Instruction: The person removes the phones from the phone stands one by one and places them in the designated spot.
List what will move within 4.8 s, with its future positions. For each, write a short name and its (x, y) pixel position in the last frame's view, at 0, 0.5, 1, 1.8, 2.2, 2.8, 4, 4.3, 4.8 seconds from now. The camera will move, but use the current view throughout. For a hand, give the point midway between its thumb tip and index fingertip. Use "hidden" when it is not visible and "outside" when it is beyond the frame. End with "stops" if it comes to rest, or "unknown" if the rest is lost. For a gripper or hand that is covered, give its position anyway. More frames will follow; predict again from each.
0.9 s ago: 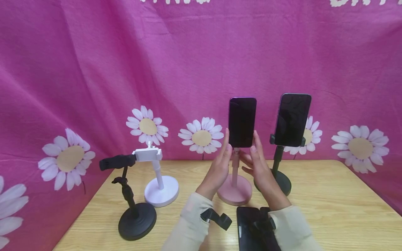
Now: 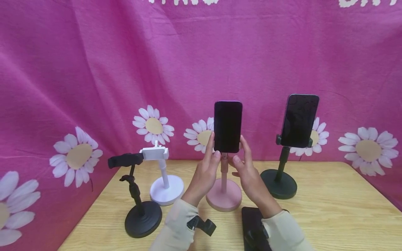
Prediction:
purple-edged smartphone: (227, 127) (222, 131) (221, 139) (222, 156) stops
pink phone stand: (224, 176) (219, 183) (216, 192) (218, 210) (218, 212) (217, 213) stops
left hand: (218, 143) (214, 144) (215, 151) (221, 164) (221, 165) (221, 167) (213, 178) (209, 180) (207, 179)
right hand: (238, 146) (230, 152) (226, 156) (223, 173) (223, 176) (233, 148) (215, 137) stops

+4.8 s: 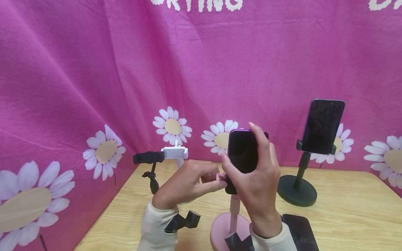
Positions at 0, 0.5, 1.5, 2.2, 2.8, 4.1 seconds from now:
purple-edged smartphone: (244, 158) (245, 164) (242, 169) (271, 178) (321, 194) (341, 244)
right hand: (238, 141) (239, 143) (230, 148) (255, 153) (298, 168) (325, 222)

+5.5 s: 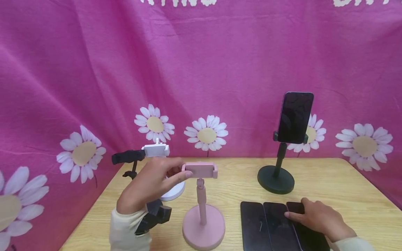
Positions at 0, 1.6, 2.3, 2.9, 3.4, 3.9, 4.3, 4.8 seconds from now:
pink phone stand: (202, 204) (177, 194) stops
blue-edged smartphone: (295, 118) (295, 118) (295, 118) (295, 119) (268, 119) (232, 123) (229, 129) (224, 132)
dark green phone stand: (279, 162) (279, 162) (279, 162) (299, 162) (272, 161) (231, 165) (226, 172) (219, 179)
left hand: (194, 173) (173, 150) (269, 136) (275, 131) (251, 131) (222, 138) (220, 146) (215, 150)
right hand: (293, 208) (294, 198) (307, 139) (303, 136) (276, 136) (243, 141) (239, 147) (234, 152)

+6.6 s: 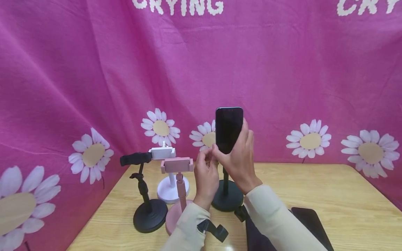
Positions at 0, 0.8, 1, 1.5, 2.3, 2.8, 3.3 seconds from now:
blue-edged smartphone: (229, 130) (231, 127) (233, 128) (236, 129) (227, 207) (231, 230) hidden
dark green phone stand: (225, 181) (224, 173) (222, 172) (212, 166) (210, 163) stops
left hand: (218, 150) (214, 146) (214, 145) (205, 140) (202, 150) (201, 154) unknown
right hand: (228, 132) (229, 128) (228, 128) (236, 129) (222, 194) (225, 219) unknown

